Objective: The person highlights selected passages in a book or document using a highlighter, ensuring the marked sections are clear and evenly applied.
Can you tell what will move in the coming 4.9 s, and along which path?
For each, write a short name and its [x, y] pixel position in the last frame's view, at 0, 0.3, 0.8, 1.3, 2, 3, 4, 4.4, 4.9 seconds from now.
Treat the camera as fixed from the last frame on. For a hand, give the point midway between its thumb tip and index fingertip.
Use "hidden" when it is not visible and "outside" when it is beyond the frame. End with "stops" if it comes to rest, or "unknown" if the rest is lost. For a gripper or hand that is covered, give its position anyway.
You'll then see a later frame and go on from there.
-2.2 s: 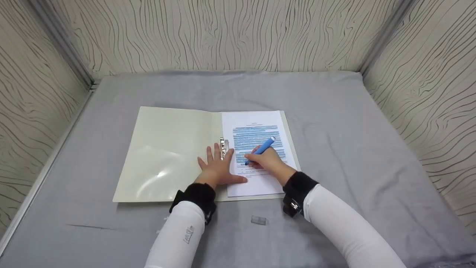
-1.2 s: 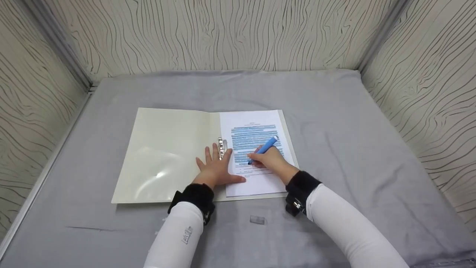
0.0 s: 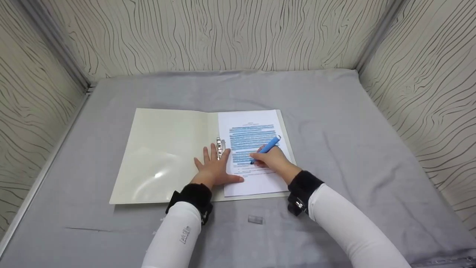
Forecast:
blue highlighter: [267, 148] [268, 148] [269, 148] [271, 148] [274, 148] [277, 148] [281, 148] [284, 148] [286, 148]
right hand: [260, 162] [261, 161] [262, 161] [263, 161] [267, 161] [271, 161] [274, 161] [276, 161] [279, 160]

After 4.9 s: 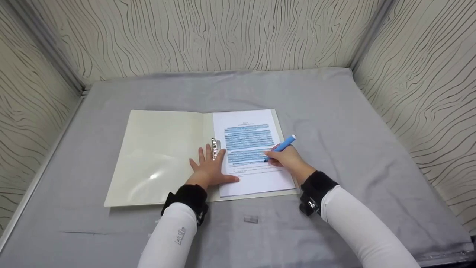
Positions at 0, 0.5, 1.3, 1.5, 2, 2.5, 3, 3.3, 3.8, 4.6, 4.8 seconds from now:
blue highlighter: [281, 147] [284, 147] [286, 147] [287, 147] [290, 147] [293, 147] [296, 147] [299, 146] [262, 150] [252, 152] [252, 152]
right hand: [274, 160] [276, 159] [279, 159] [280, 159] [282, 159] [285, 159] [288, 158] [289, 156] [255, 162] [246, 166] [245, 166]

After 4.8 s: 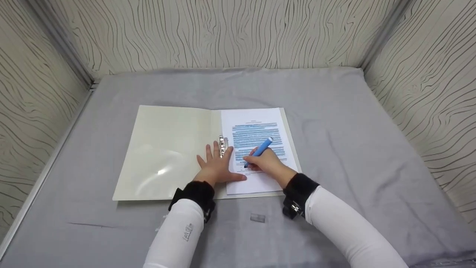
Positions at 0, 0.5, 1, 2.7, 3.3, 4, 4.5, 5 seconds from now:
blue highlighter: [260, 151] [262, 151] [266, 151] [276, 152] [280, 151] [284, 150] [287, 151] [289, 151]
right hand: [253, 165] [256, 165] [259, 165] [269, 165] [272, 164] [276, 164] [279, 164] [281, 163]

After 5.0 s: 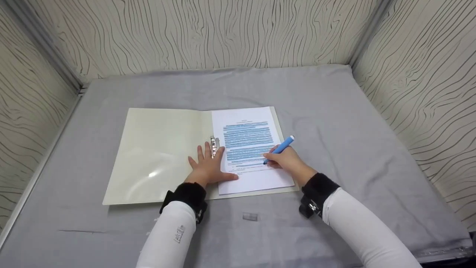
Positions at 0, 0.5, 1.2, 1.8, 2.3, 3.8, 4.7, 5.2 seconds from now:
blue highlighter: [280, 149] [283, 148] [286, 148] [293, 145] [297, 159] [287, 196] [291, 200] [292, 200]
clear highlighter cap: [250, 217] [250, 217] [250, 217] [250, 217] hidden [259, 202] [263, 206] [266, 208]
right hand: [273, 161] [275, 161] [279, 161] [283, 155] [287, 164] [277, 196] [281, 202] [286, 200]

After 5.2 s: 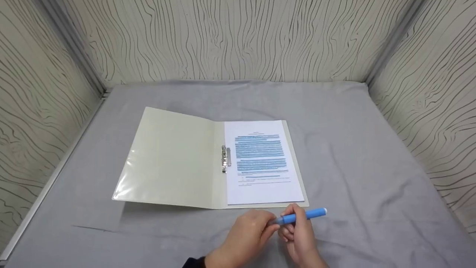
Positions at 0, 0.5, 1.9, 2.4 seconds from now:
blue highlighter: [300, 217] [308, 192] [312, 157] [313, 157]
clear highlighter cap: [273, 223] [291, 213] [318, 176] [319, 176]
cream file folder: [212, 162] [212, 162] [259, 153] [259, 162]
left hand: [284, 230] [264, 221] [246, 191] [248, 203]
right hand: [294, 216] [300, 195] [317, 167] [317, 167]

